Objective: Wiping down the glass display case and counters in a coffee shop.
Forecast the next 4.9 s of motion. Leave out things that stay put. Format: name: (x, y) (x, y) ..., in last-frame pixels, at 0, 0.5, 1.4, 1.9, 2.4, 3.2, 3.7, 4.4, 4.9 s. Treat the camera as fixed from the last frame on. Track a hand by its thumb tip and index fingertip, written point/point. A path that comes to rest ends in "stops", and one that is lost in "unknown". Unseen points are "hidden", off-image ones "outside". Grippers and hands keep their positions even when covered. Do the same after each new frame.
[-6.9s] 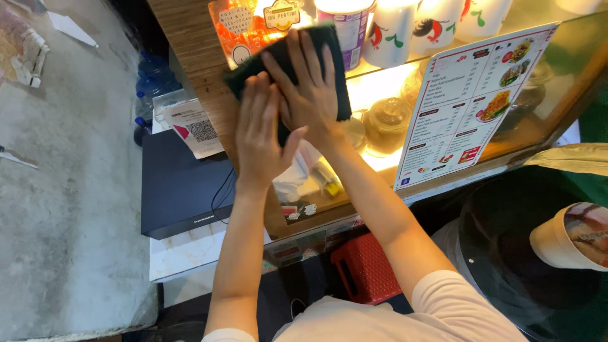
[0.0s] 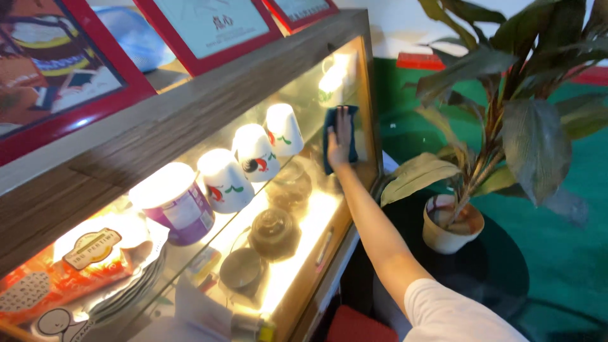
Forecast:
dark green cleaning cloth: (340, 139) (332, 194) (344, 222) (334, 241) (305, 266) (328, 248) (323, 267) (305, 285) outside
right hand: (331, 127)/(340, 108) (320, 200)/(325, 173) (334, 231)/(347, 203) (328, 241)/(337, 222) (291, 282)/(297, 252) (309, 269)/(321, 243) (337, 282)/(354, 261) (301, 306)/(316, 281) outside

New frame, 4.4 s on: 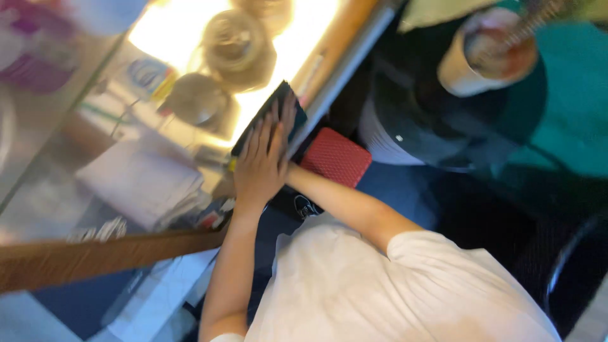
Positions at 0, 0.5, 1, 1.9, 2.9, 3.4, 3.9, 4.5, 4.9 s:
dark green cleaning cloth: (272, 122) (215, 195) (175, 181) (233, 201) (223, 215) (152, 215) (196, 219) (207, 223) (122, 182)
left hand: (288, 152)/(281, 123) (235, 211)/(218, 195) (188, 208)/(160, 186) (234, 223)/(228, 213) (220, 243)/(212, 228) (178, 242)/(146, 228) (204, 243)/(191, 227) (219, 238)/(198, 226) (145, 212)/(103, 190)
right hand: (265, 145)/(287, 117) (233, 195)/(221, 186) (188, 206)/(167, 167) (241, 211)/(231, 197) (230, 222)/(219, 212) (172, 234)/(146, 218) (206, 234)/(189, 221) (215, 237)/(201, 223) (146, 202)/(117, 169)

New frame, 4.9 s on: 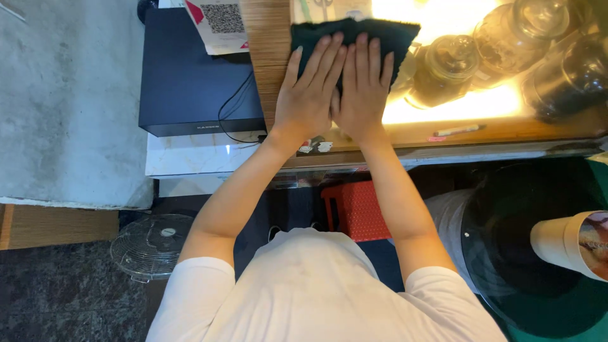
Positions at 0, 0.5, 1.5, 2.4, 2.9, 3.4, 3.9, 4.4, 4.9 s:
dark green cleaning cloth: (350, 55) (343, 99) (328, 136) (188, 258) (130, 248) (127, 100) (151, 85) (137, 46) (137, 35)
left hand: (338, 84)/(346, 46) (334, 127)/(338, 94) (313, 157)/(313, 161) (182, 257)/(178, 246) (107, 252)/(114, 239) (108, 80)/(124, 73) (133, 80)/(130, 60) (130, 53)/(141, 35) (121, 46)/(151, 35)
right hand: (333, 82)/(351, 46) (330, 124)/(340, 93) (322, 159)/(320, 134) (207, 255)/(189, 256) (154, 260)/(133, 246) (128, 121)/(124, 95) (146, 92)/(146, 76) (121, 54)/(128, 27) (127, 47)/(147, 32)

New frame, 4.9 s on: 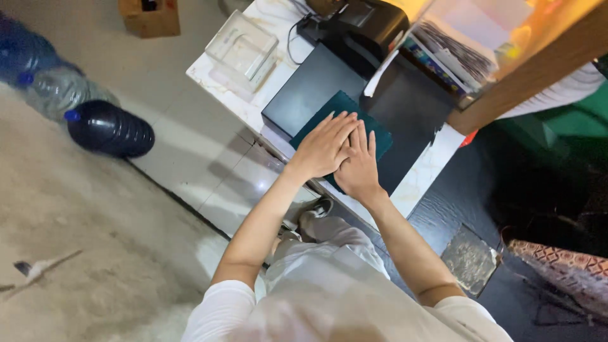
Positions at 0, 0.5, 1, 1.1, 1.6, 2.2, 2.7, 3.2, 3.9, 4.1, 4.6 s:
dark green cleaning cloth: (342, 136) (316, 106) (318, 86) (317, 86) (298, 96) (303, 95) (337, 124) (373, 153) (380, 149) (379, 149) (393, 131)
left hand: (361, 155)/(357, 123) (329, 114)/(323, 82) (321, 92)/(325, 64) (321, 92)/(327, 61) (295, 108)/(307, 78) (299, 106)/(311, 74) (337, 145)/(344, 107) (371, 161)/(385, 133) (378, 159)/(388, 130) (376, 158)/(389, 130) (393, 145)/(400, 112)
right hand: (336, 156)/(340, 126) (311, 125)/(312, 91) (318, 99)/(330, 72) (316, 91)/(332, 68) (292, 102)/(312, 84) (295, 100)/(319, 83) (329, 133)/(352, 115) (366, 159)/(392, 142) (374, 154)/(397, 137) (373, 152)/(396, 136) (386, 136)/(409, 120)

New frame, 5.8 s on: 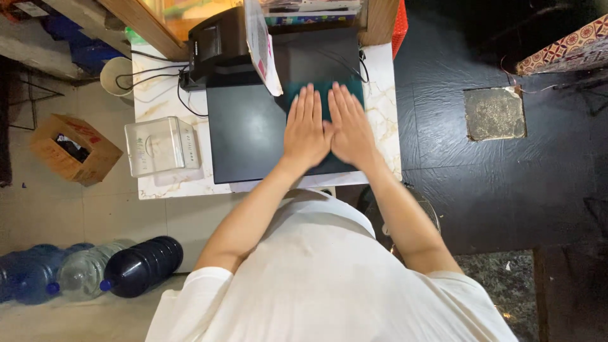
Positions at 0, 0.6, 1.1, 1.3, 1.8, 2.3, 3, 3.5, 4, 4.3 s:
dark green cleaning cloth: (325, 116) (327, 137) (322, 97) (332, 128) (379, 149) (388, 152) (392, 99) (392, 162) (389, 87) (392, 128)
left hand: (325, 125)/(318, 94) (335, 151)/(319, 120) (337, 107)/(313, 79) (338, 138)/(324, 110) (416, 179)/(394, 140) (411, 192)/(391, 155) (342, 165)/(340, 152) (334, 165)/(326, 141) stops
right hand: (323, 124)/(329, 93) (322, 149)/(332, 118) (320, 109)/(328, 78) (329, 139)/(337, 109) (392, 165)/(394, 144) (392, 165)/(390, 148) (370, 102)/(370, 81) (375, 170)/(378, 148) (370, 90)/(374, 67) (373, 132)/(379, 109)

